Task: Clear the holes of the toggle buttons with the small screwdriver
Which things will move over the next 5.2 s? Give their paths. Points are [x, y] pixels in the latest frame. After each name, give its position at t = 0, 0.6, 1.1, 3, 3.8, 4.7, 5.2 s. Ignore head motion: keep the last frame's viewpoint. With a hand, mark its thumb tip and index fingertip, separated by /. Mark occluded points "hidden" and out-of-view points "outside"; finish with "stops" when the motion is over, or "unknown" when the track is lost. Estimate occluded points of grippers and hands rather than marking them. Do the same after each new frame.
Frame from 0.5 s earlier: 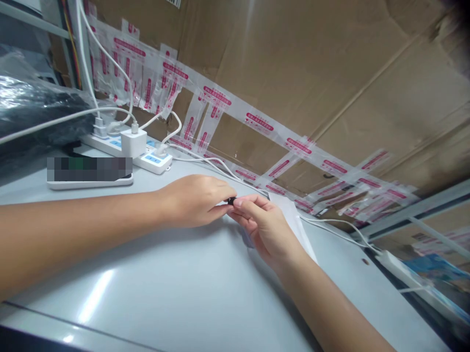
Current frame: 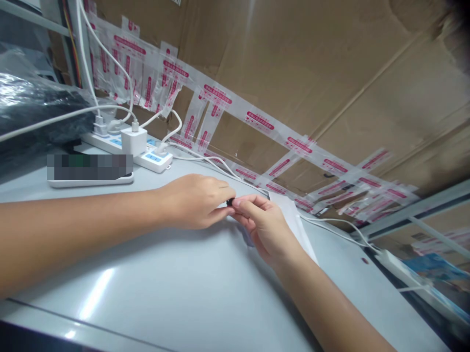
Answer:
small black button: [230, 202] [265, 210] [293, 216] hidden hidden hidden hidden
white padded envelope: [292, 221] [292, 221] [292, 221] hidden [283, 81] [194, 209] [217, 191]
left hand: [230, 209]/[225, 207] [229, 213]/[221, 214] [220, 170]/[218, 175] [242, 228]/[250, 168] [229, 180]/[224, 167] [216, 196]/[233, 174] [214, 161]/[207, 170]
right hand: [234, 201]/[237, 205] [230, 207]/[237, 209] [296, 218]/[285, 217] unknown

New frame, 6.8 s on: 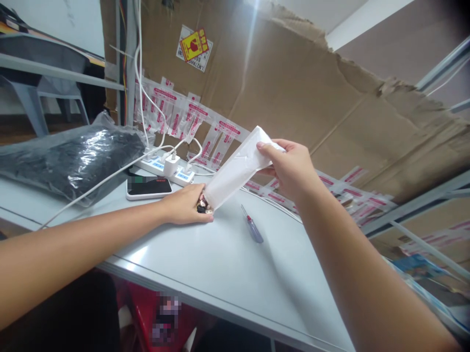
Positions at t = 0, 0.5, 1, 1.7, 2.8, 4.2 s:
white padded envelope: [238, 168] [245, 164] [245, 165] [251, 159] [276, 163] [303, 236]
pile of assorted toggle buttons: [203, 204] [208, 203] [209, 204] [209, 203] [213, 212] [213, 212]
left hand: [213, 218]/[209, 197] [215, 219]/[209, 194] [215, 218]/[211, 192] [215, 212]/[207, 180] [214, 199]/[208, 176] [211, 194]/[210, 183]
right hand: [258, 144]/[257, 146] [268, 140]/[267, 141] [268, 143]/[268, 142] [272, 138]/[272, 135] [315, 142]/[312, 143] [295, 254]/[292, 239]

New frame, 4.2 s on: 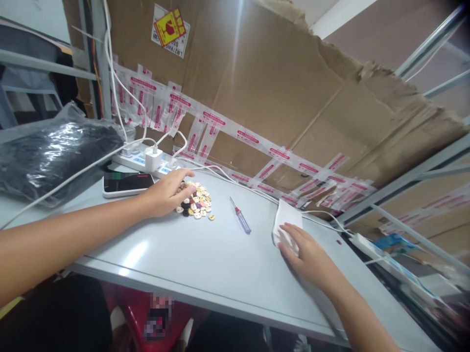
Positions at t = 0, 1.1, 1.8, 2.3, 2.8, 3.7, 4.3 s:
small screwdriver with clear purple handle: [240, 215] [240, 215] [238, 202] [241, 196] [244, 192] [239, 190] [241, 188]
left hand: [194, 188]/[194, 177] [225, 204]/[223, 204] [214, 221]/[210, 222] unknown
right hand: [281, 242]/[278, 228] [235, 208]/[239, 206] [240, 205]/[240, 211] [239, 199]/[241, 210] [243, 196]/[242, 206] [237, 193]/[238, 204] [240, 191]/[239, 201]

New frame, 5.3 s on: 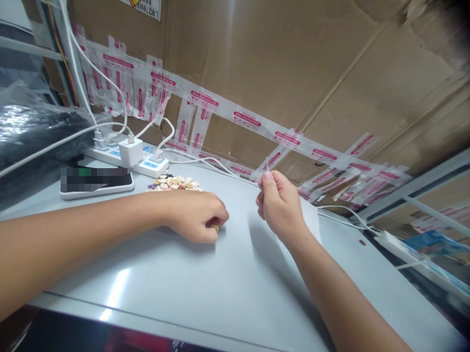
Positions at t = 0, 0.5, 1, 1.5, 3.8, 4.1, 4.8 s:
small screwdriver with clear purple handle: [268, 171] [268, 170] [267, 172] [270, 171] hidden [294, 250] [247, 196]
yellowish toggle button: [217, 229] [216, 228] [217, 231] hidden hidden hidden [222, 197]
left hand: [208, 231]/[207, 232] [208, 231]/[207, 232] [210, 231]/[206, 233] [209, 231]/[207, 233] [217, 231]/[209, 234] [219, 220]/[215, 220] [218, 200]/[220, 199]

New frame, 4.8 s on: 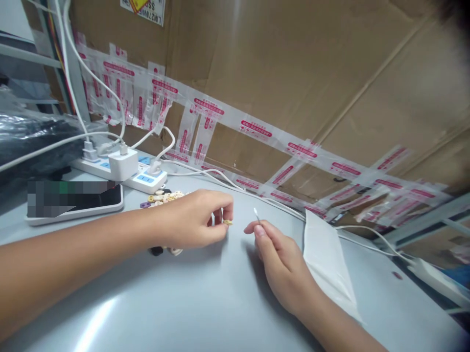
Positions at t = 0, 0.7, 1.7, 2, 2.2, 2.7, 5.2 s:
small screwdriver with clear purple handle: [259, 221] [247, 237] [251, 238] [251, 237] [248, 239] [242, 246] [269, 281]
yellowish toggle button: [228, 223] [232, 223] [238, 224] [242, 222] [240, 226] [233, 239] hidden
left hand: [224, 228]/[226, 226] [234, 232]/[234, 225] [243, 237]/[239, 227] [244, 233]/[246, 227] [241, 237]/[244, 231] [227, 244]/[232, 250] [224, 228]/[226, 230]
right hand: [255, 228]/[246, 237] [244, 240]/[241, 267] [247, 241]/[243, 266] [248, 242]/[252, 269] [247, 246]/[255, 269] [249, 259]/[255, 274] unknown

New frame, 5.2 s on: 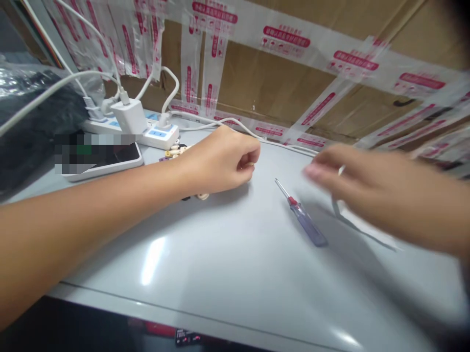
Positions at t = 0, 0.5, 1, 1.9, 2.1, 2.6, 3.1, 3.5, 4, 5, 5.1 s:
small screwdriver with clear purple handle: [301, 213] [277, 168] [275, 167] [274, 171] [272, 172] [271, 179] [271, 177] [271, 184] [276, 169] [276, 180] [275, 181]
yellowish toggle button: hidden [252, 159] [259, 153] [261, 155] hidden hidden hidden hidden hidden hidden hidden
left hand: [246, 170]/[249, 173] [254, 164]/[254, 165] [256, 151]/[261, 152] [266, 161]/[265, 160] [261, 165]/[264, 166] [257, 164]/[254, 175] [257, 166]/[256, 175] [242, 178]/[247, 188] [264, 162]/[260, 163] [268, 172]/[267, 172] [266, 172]/[266, 174]

